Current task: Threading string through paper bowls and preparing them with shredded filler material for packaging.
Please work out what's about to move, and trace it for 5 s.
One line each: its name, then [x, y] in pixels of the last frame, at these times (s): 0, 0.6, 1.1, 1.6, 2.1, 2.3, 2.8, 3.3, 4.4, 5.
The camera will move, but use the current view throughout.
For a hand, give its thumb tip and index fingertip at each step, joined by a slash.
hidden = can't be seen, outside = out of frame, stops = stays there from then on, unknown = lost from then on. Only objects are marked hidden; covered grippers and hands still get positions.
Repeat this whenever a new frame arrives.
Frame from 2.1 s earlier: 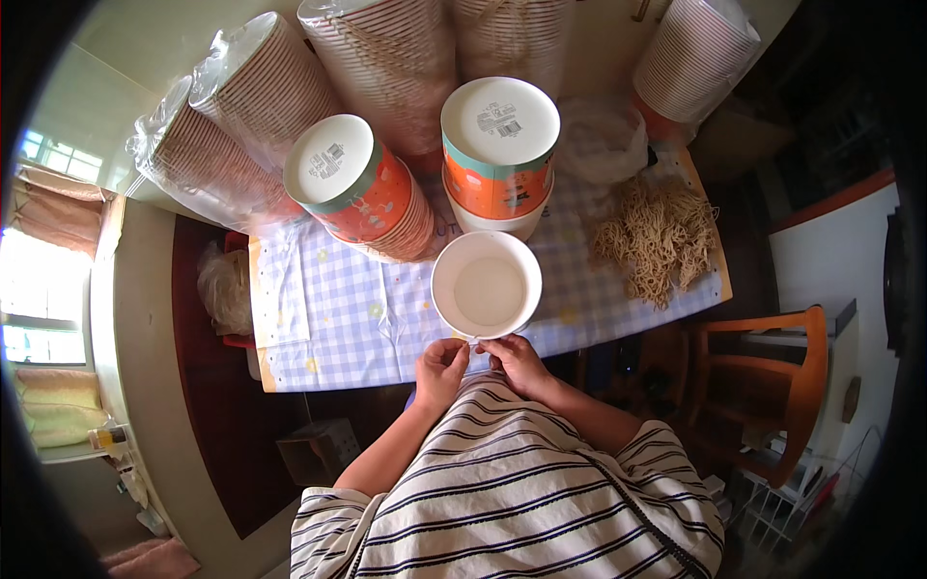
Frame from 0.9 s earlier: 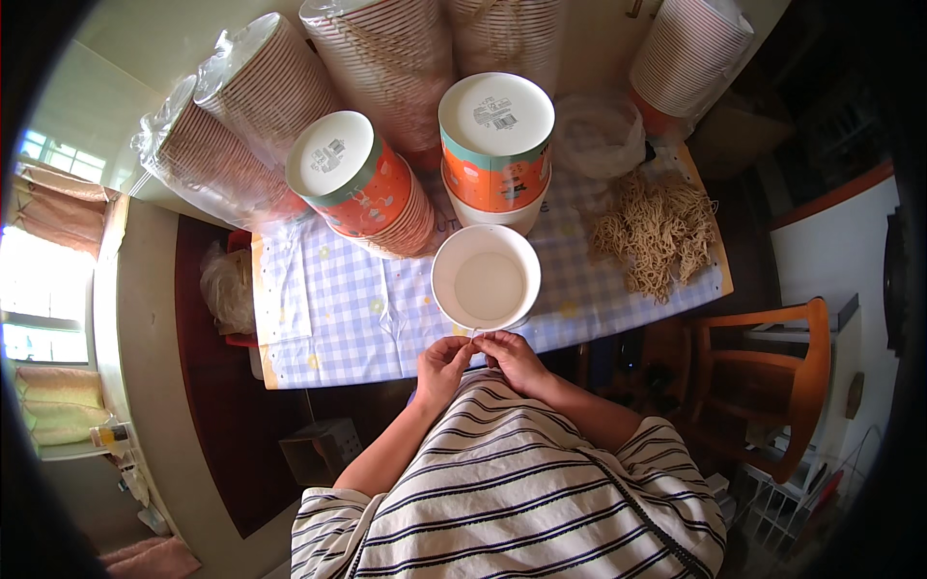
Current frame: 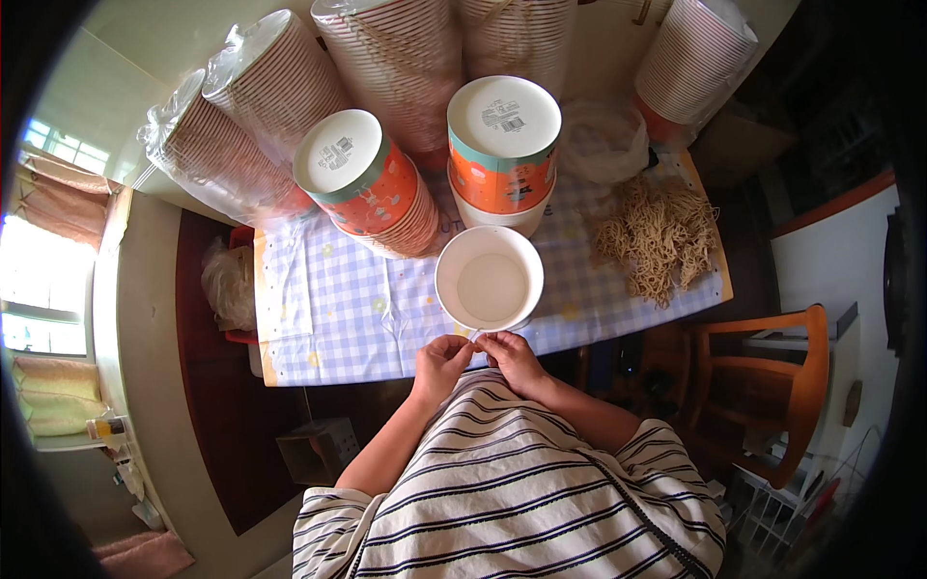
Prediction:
orange paper bowl with white interior: [490, 278] [490, 278] [490, 278] [490, 278] [489, 278] [491, 278] [491, 278] [491, 278] [450, 287] [451, 287]
left hand: [469, 346]/[468, 346] [461, 344]/[467, 346] [464, 345]/[470, 349] [464, 347]/[468, 350] [466, 351]/[472, 355] [464, 355]/[470, 358] [467, 362]/[470, 366] [467, 383]/[466, 380] [469, 345]/[472, 336] [471, 343]/[472, 335]

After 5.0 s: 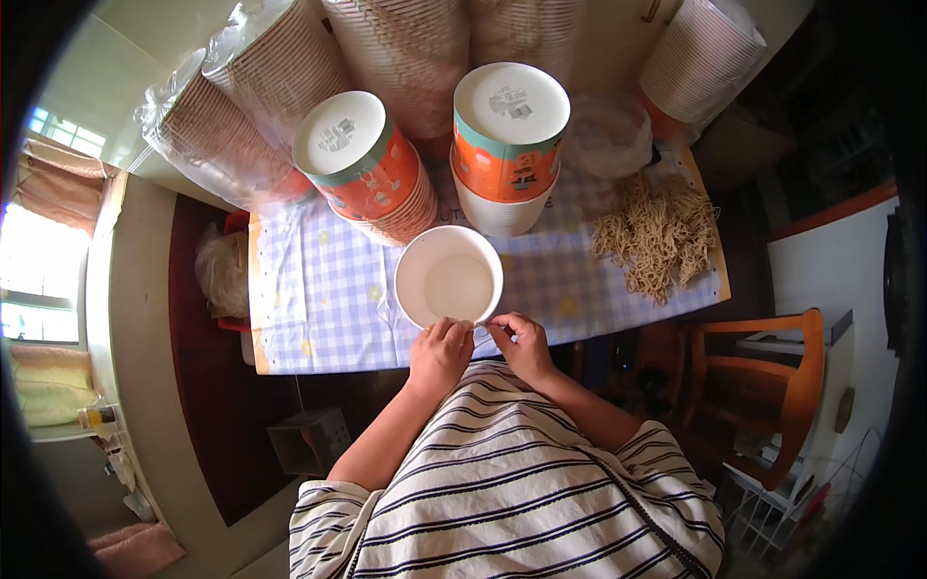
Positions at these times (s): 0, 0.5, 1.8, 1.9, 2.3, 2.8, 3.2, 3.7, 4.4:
orange paper bowl with white interior: [449, 276] hidden [447, 278] [443, 282] [479, 297] [487, 304] stops
beige string: [482, 324] [486, 329] [479, 329] [479, 327] [479, 319] [469, 328] stops

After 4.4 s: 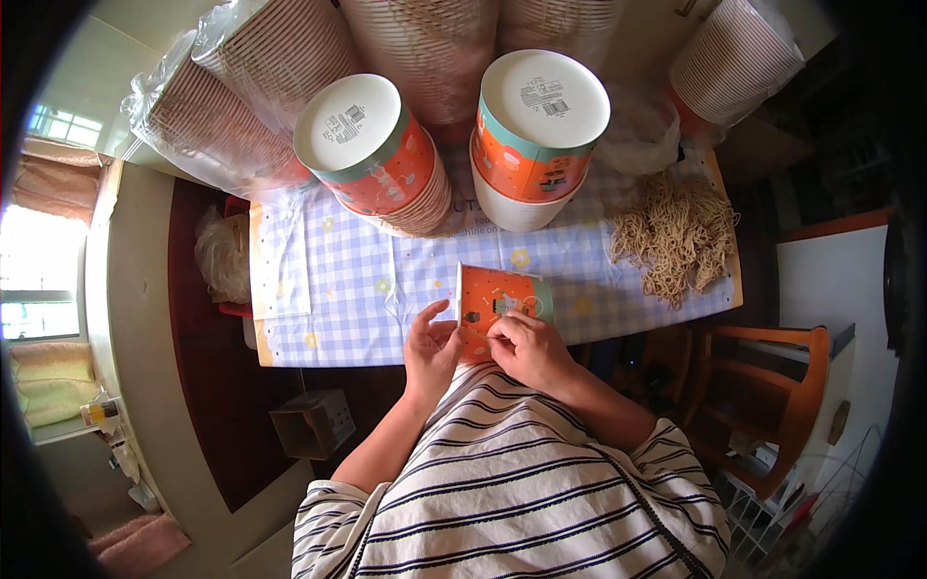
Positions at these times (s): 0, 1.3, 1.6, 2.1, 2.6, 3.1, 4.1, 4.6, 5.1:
left hand: [461, 332]/[443, 302] [462, 340]/[468, 327] [463, 341]/[469, 328] [469, 342]/[469, 328] [466, 340]/[468, 327] [466, 337]/[461, 312] [476, 340]/[472, 309] [480, 340]/[477, 312] [483, 339]/[474, 317]

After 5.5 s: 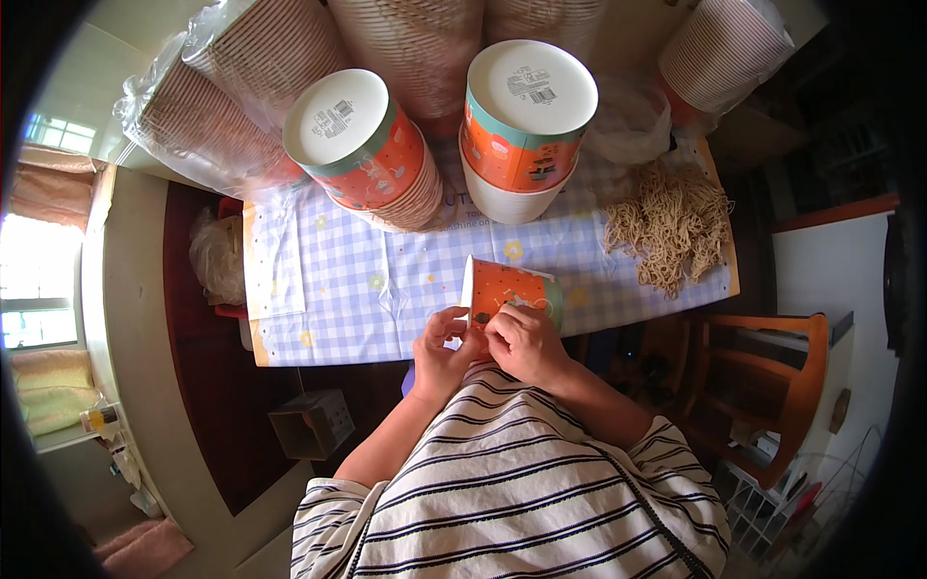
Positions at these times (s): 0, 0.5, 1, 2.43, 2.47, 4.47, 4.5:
orange paper bowl with white interior: [510, 298] [483, 299] [442, 281] [468, 263] stops
beige string: [478, 326] [505, 288] hidden [466, 212] stops
left hand: [473, 332]/[463, 310] [454, 361]/[462, 335] [459, 336]/[466, 324] [510, 360]/[512, 338] [515, 361]/[515, 332] [491, 364]/[502, 369] [491, 364]/[502, 369]
right hand: [493, 333]/[498, 333] [514, 296]/[517, 295] [530, 287]/[523, 275] [575, 276]/[564, 278] [573, 276]/[562, 279] [508, 360]/[505, 358] [508, 360]/[505, 359]

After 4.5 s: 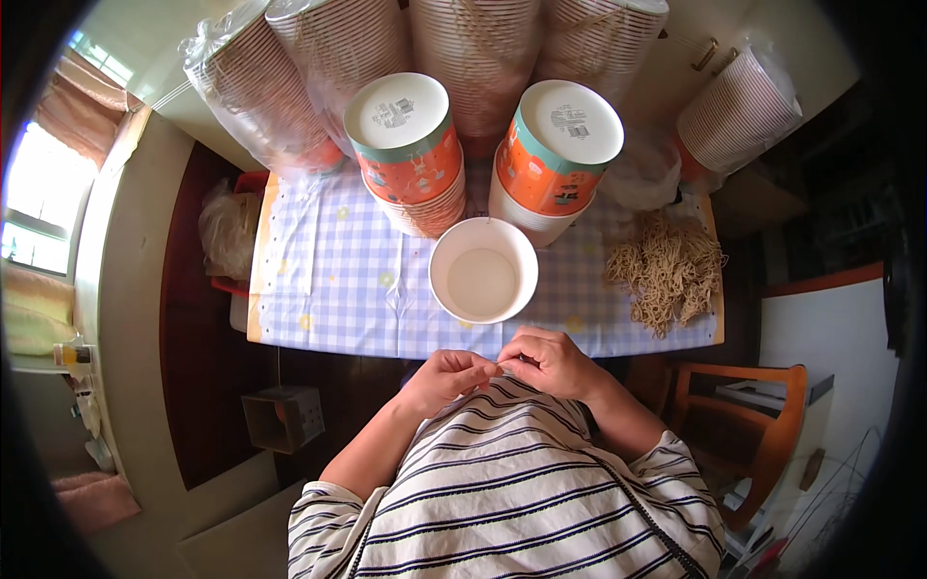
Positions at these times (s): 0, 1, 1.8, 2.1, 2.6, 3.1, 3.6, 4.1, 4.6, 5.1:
orange paper bowl with white interior: [482, 271] [482, 271] [479, 275] [481, 296] [484, 305] [483, 311] [493, 318] stops
beige string: [490, 224] [490, 224] [490, 224] hidden hidden hidden [522, 308] stops
thin white threading pick: hidden [544, 325] [552, 237] [528, 279] hidden hidden hidden hidden hidden hidden
left hand: [491, 366]/[499, 373] [495, 379]/[498, 372] [460, 329]/[468, 321] [441, 341]/[450, 335] [431, 333]/[442, 316] [441, 337]/[434, 326] [440, 346]/[440, 332] stops
right hand: [509, 363]/[507, 360] [512, 378]/[513, 371] [567, 237]/[570, 223] [501, 329]/[498, 322] [514, 275]/[515, 272] [514, 287]/[517, 286] [458, 332]/[460, 333] stops

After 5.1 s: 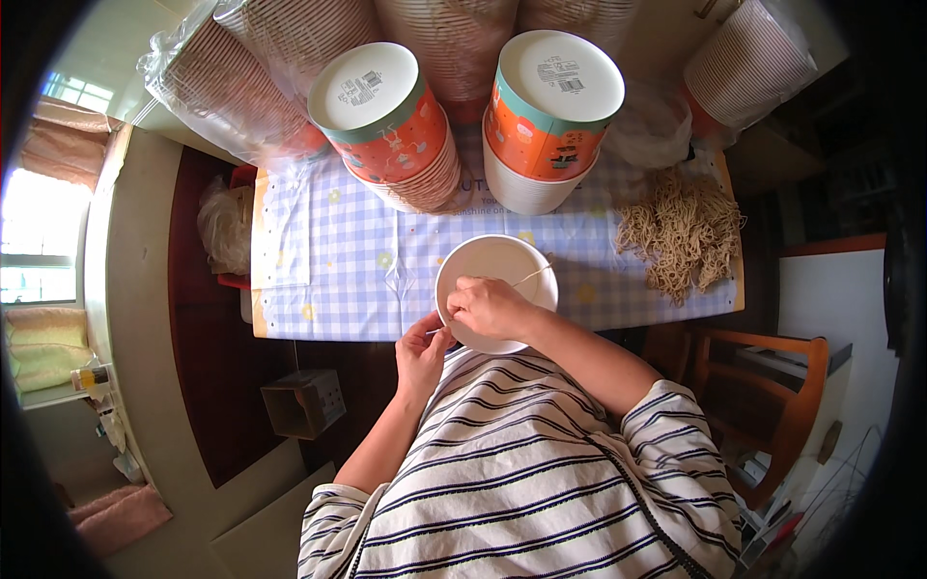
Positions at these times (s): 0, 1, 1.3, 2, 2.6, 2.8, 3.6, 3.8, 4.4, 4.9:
orange paper bowl with white interior: [497, 292] [494, 281] [492, 282] [489, 284] [493, 284] [490, 285] [492, 285] [494, 284] [492, 286] [490, 270]
beige string: [527, 278] [478, 310] [482, 287] [464, 318] [527, 250] [525, 250] [512, 266] [506, 267] [491, 279] [489, 272]
left hand: [446, 326]/[447, 312] [437, 326]/[441, 328] [437, 337]/[441, 340] [424, 321]/[430, 322] [453, 323]/[461, 323] [454, 332]/[458, 331] [445, 331]/[451, 332] [446, 330]/[452, 331] [441, 335]/[440, 331] [452, 337]/[448, 335]
right hand: [456, 314]/[458, 313] [491, 305]/[479, 296] [512, 258]/[499, 250] [481, 312]/[484, 312] [456, 322]/[457, 318] [448, 318]/[446, 313] [461, 339]/[454, 331] [466, 336]/[461, 332] [459, 349]/[461, 343] [479, 343]/[482, 341]

